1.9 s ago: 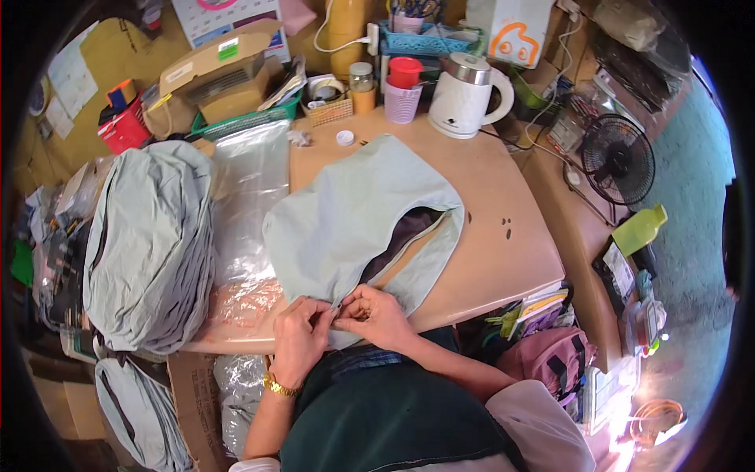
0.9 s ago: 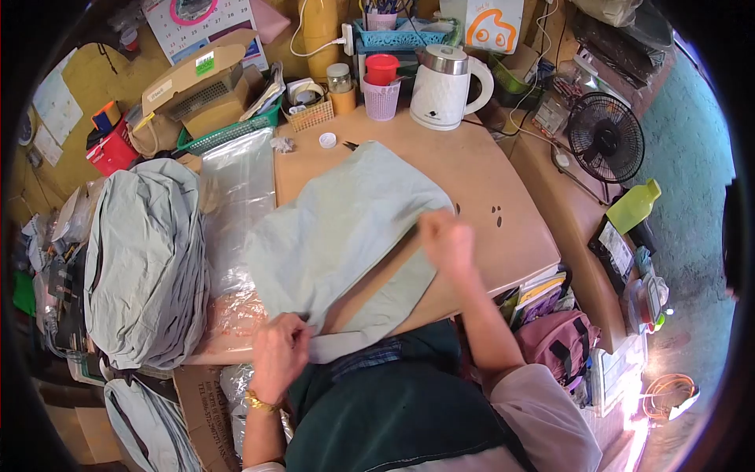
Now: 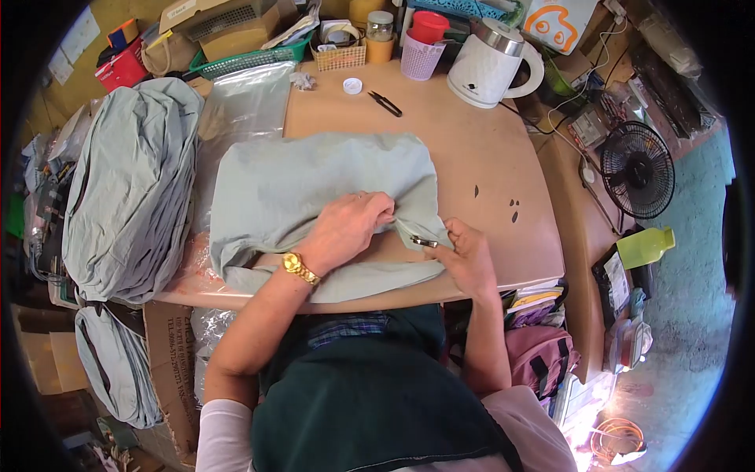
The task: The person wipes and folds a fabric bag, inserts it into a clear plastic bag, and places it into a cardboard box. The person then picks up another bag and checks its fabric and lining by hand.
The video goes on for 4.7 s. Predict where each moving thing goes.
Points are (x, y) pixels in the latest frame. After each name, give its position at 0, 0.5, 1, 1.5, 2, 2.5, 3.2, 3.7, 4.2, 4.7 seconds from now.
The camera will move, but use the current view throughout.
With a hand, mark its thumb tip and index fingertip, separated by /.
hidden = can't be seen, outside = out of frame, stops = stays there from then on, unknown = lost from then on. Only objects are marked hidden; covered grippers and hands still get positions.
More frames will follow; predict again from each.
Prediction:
pale gray-green fabric shoulder bag: (321, 198) (331, 192) (333, 199) (328, 191) (325, 196) (322, 193) (321, 196) (338, 205) (358, 219) (358, 217)
left hand: (387, 218)/(379, 214) (388, 251)/(369, 215) (390, 246)/(395, 234) (232, 245)/(215, 233) (337, 304)/(336, 286) (282, 278)/(254, 271) (261, 282)/(280, 267) (272, 285)/(268, 260) (289, 298)/(269, 294) (282, 298)/(270, 300)
right hand: (427, 246)/(429, 232) (441, 229)/(427, 247) (445, 223)/(426, 234) (452, 240)/(456, 230) (371, 301)/(373, 292) (376, 267)/(383, 261) (323, 210)/(328, 211) (336, 250)/(341, 244) (299, 273)/(303, 264) (302, 249)/(310, 244)

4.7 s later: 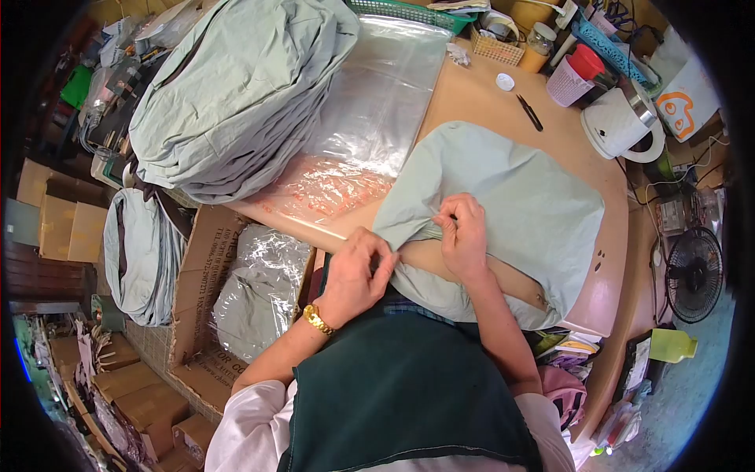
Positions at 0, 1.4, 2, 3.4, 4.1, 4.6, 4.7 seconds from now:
pale gray-green fabric shoulder bag: (498, 210) (488, 203) (496, 205) (509, 197) (501, 188) (508, 203) (510, 204)
left hand: (396, 257)/(383, 255) (356, 186)/(341, 171) (404, 127)/(393, 126) (411, 213)/(407, 181) (411, 173)/(417, 165) (402, 181)/(405, 165) (400, 182)/(399, 166)
right hand: (433, 216)/(444, 215) (552, 242)/(548, 240) (579, 181)/(582, 171) (580, 265)/(588, 267) (568, 246)/(575, 238) (573, 244)/(588, 243) (571, 247)/(583, 246)

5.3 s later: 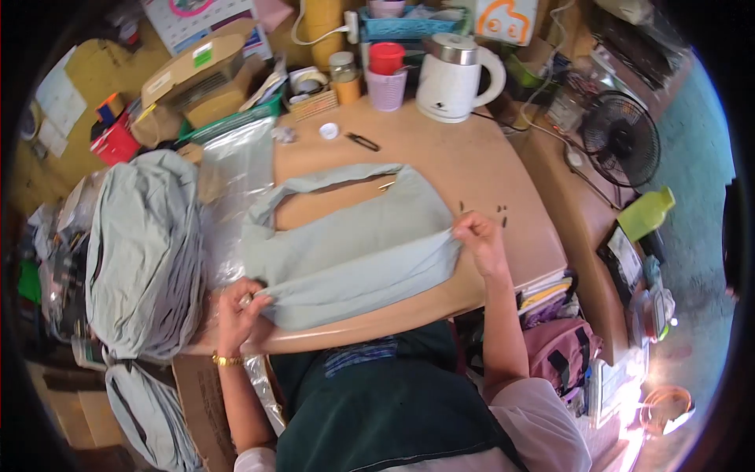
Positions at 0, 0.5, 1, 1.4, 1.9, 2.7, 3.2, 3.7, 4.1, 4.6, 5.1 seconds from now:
pale gray-green fabric shoulder bag: (352, 251) (368, 249) (353, 257) (340, 256) (336, 263) (353, 249) (358, 246) (340, 256) (343, 258) (326, 270) (321, 265)
left hand: (270, 298)/(261, 298) (300, 292)/(298, 281) (289, 284)/(297, 288) (301, 299)/(286, 292) (244, 291)/(242, 290) (222, 282)/(217, 285) (283, 302)/(290, 306) (288, 328)/(278, 331) (250, 261)/(242, 252) (262, 270)/(238, 250) (430, 229)/(407, 229)
right hand: (454, 231)/(456, 232) (320, 282)/(325, 281) (310, 276)/(319, 281) (306, 274)/(319, 280) (425, 243)/(432, 236) (455, 210)/(460, 200) (259, 272)/(269, 262) (285, 174)/(292, 180) (434, 217)/(441, 214) (476, 218)/(477, 224) (423, 278)/(421, 298)

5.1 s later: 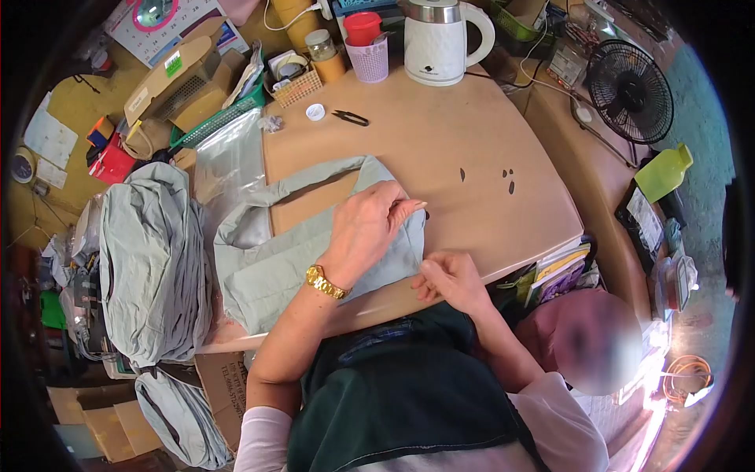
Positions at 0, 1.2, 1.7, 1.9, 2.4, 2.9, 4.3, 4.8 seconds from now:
pale gray-green fabric shoulder bag: (316, 254) (355, 240) (349, 233) (347, 233) (344, 257) (348, 252) (357, 258) (349, 248)
left hand: (419, 206)/(394, 208) (282, 300)/(279, 295) (349, 284)/(311, 225) (300, 303)/(285, 248) (253, 326)/(253, 316) (302, 283)/(281, 247) (322, 214)/(313, 202) (227, 231)/(228, 217)
right hand: (421, 259)/(422, 280) (453, 249)/(450, 250) (372, 224)/(379, 185) (378, 224)/(379, 187) (385, 256)/(379, 211) (385, 271)/(377, 217) (333, 211)/(338, 201) (427, 147)/(407, 136)

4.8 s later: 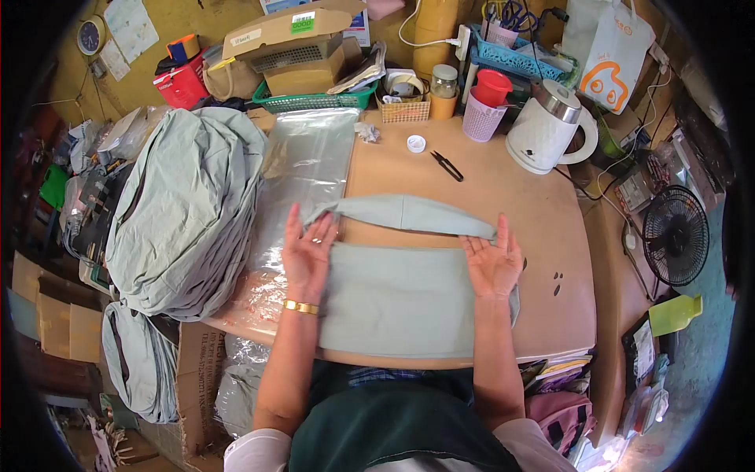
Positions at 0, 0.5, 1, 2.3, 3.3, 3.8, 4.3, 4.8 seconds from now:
pale gray-green fabric shoulder bag: (403, 289) (404, 292) (397, 303) (434, 300) (404, 306) (401, 314) (396, 307) (396, 301)
left hand: (297, 224)/(299, 208) (355, 256)/(357, 254) (425, 344)/(421, 296) (485, 221)/(467, 225) (316, 264)/(328, 259) (349, 244)/(350, 227) (353, 230)/(347, 229) (320, 260)/(323, 248)
right hand: (517, 234)/(500, 213) (500, 230)/(488, 207) (427, 287)/(426, 263) (447, 329)/(463, 288) (505, 263)/(506, 269) (477, 239)/(472, 233) (455, 222)/(462, 227) (465, 258)/(465, 248)

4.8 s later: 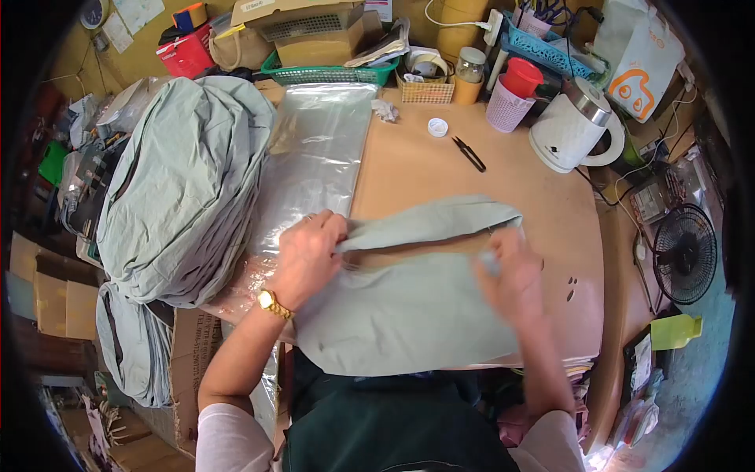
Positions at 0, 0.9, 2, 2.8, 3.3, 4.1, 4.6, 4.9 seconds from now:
pale gray-green fabric shoulder bag: (413, 301) (410, 318) (425, 297) (410, 244) (394, 230) (431, 296) (422, 293) (418, 288)
left hand: (331, 250)/(336, 237) (368, 280)/(363, 269) (400, 268)/(400, 260) (434, 166)/(433, 168) (445, 277)/(437, 284) (395, 336)/(395, 289) (383, 242)/(378, 216) (373, 185)/(374, 158)
right hand: (489, 259)/(491, 248) (447, 238)/(432, 230) (537, 231)/(522, 209) (478, 237)/(459, 241) (459, 252)/(446, 265) (454, 347)/(476, 300) (438, 255)/(439, 221) (464, 202)/(464, 179)

